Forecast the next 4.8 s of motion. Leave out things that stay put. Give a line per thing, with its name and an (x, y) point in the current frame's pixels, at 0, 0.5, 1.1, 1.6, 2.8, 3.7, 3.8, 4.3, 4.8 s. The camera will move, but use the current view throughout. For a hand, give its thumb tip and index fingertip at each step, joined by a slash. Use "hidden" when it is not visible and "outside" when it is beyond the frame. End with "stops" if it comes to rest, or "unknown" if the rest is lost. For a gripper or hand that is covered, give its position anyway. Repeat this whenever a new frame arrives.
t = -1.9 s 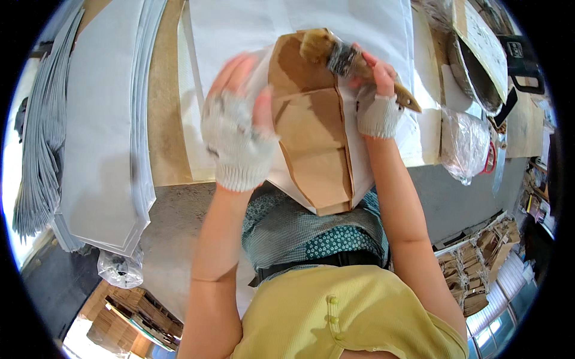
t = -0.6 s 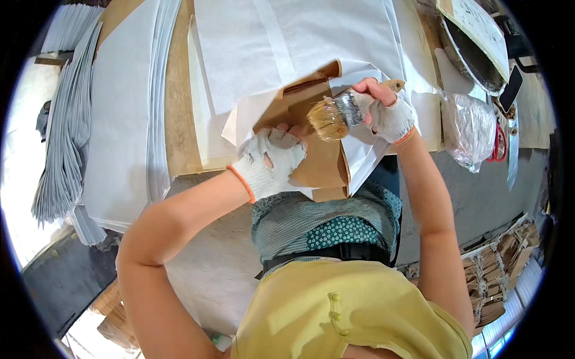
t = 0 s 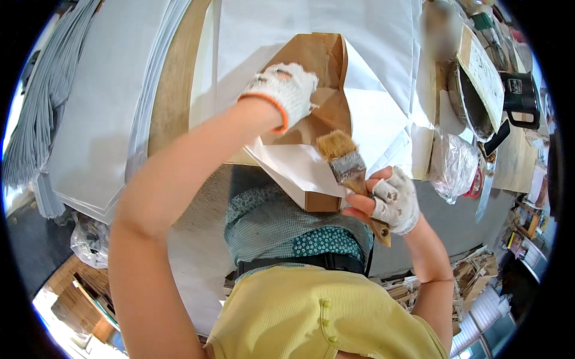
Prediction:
wooden-handled glue brush: (355, 180) (352, 144) (352, 95) (351, 90) (344, 177) (372, 102) (356, 79) (302, 95) (468, 151)
white paper sack with brown lining: (314, 72) (312, 73) (311, 75) (307, 67) (320, 65) (312, 52) (313, 53) (319, 42) (320, 44)
left hand: (300, 103)/(292, 92) (305, 97)/(292, 92) (293, 114)/(267, 68) (339, 139)/(309, 89) (284, 66)/(285, 39) (274, 122)/(274, 90) (276, 125)/(274, 96) (272, 122)/(271, 95) (264, 114)/(265, 86)
right hand: (356, 197)/(348, 192) (349, 145)/(355, 138) (351, 118)/(345, 102) (366, 101)/(356, 82) (351, 184)/(355, 179) (379, 87)/(371, 97) (363, 67)/(356, 78) (305, 100)/(302, 89) (462, 158)/(463, 140)

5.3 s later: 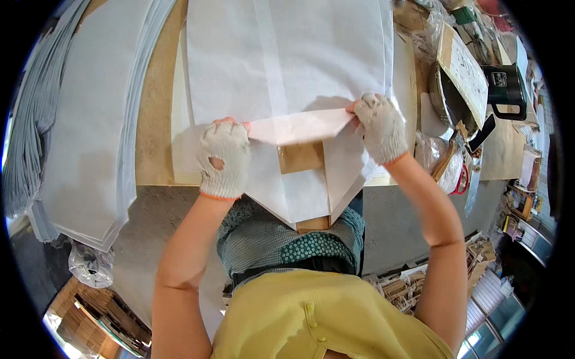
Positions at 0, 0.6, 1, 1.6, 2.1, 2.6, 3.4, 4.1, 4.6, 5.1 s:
white paper sack with brown lining: (289, 72) (290, 100) (287, 94) (287, 86) (294, 66) (82, 52) (88, 123) stops
white paper sack with brown lining: hidden hidden (315, 198) (315, 198) (315, 198) (295, 43) (292, 69) (301, 87) (307, 80) (304, 76)
left hand: (244, 142)/(243, 122) (254, 188)/(272, 176) (270, 152)/(265, 145) (311, 160)/(309, 122) (274, 173)/(279, 146) (99, 130)/(103, 126) (266, 142)/(264, 115) (258, 148)/(252, 119) (275, 127)/(264, 98) (269, 113)/(263, 91)
right hand: (355, 120)/(354, 108) (359, 179)/(343, 163) (333, 140)/(339, 138) (327, 124)/(334, 118) (360, 135)/(371, 107) (390, 107)/(392, 101) (358, 134)/(350, 111) (370, 125)/(366, 116) (279, 122)/(280, 116) (284, 126)/(284, 120)

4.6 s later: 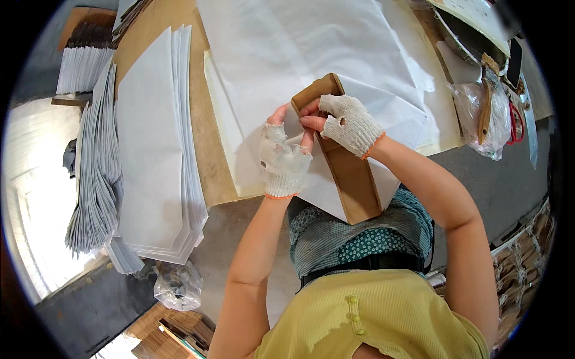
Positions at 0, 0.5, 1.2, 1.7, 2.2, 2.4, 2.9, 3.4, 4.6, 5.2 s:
wooden-handled glue brush: (487, 97) (487, 97) (487, 97) (487, 97) (487, 97) (487, 97) (487, 97) (487, 97) (487, 97) (508, 55)
white paper sack with brown lining: (314, 76) (309, 74) (293, 74) (281, 78) (285, 82) (284, 83) (286, 77) (296, 82) (315, 70) (311, 31)
left hand: (308, 128)/(287, 106) (296, 117)/(288, 100) (287, 106)/(290, 87) (320, 105)/(322, 98) (319, 99)/(319, 98) (323, 104)/(323, 102) (330, 96)/(324, 97) (341, 118)/(338, 106) (325, 163)/(314, 144) (306, 169)/(303, 166)
right hand: (306, 122)/(309, 116) (314, 124)/(313, 119) (314, 126)/(317, 117) (350, 101)/(350, 79) (349, 107)/(350, 85) (358, 97)/(356, 86) (364, 126)/(355, 119) (380, 143)/(372, 131) (394, 163)/(401, 147) (499, 55)/(501, 56)

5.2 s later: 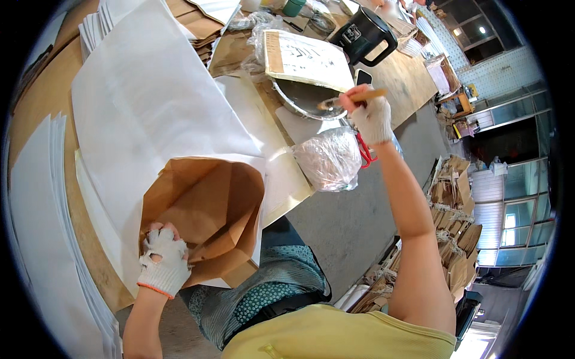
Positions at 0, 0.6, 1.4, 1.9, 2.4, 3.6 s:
wooden-handled glue brush: (352, 99) (347, 106) (225, 197) (213, 232) (238, 124) (212, 198)
white paper sack with brown lining: (166, 126) (168, 133) (161, 174) (174, 167) (166, 172) (170, 184)
left hand: (183, 259)/(179, 257) (194, 260)/(195, 253) (199, 239)/(174, 215) (184, 204)/(175, 198) (179, 199)/(175, 189) (192, 268)/(189, 250)
right hand: (342, 102)/(345, 102) (352, 96)/(349, 101) (238, 184)/(233, 179) (230, 220)/(229, 213) (259, 121)/(246, 114) (224, 170)/(204, 178)

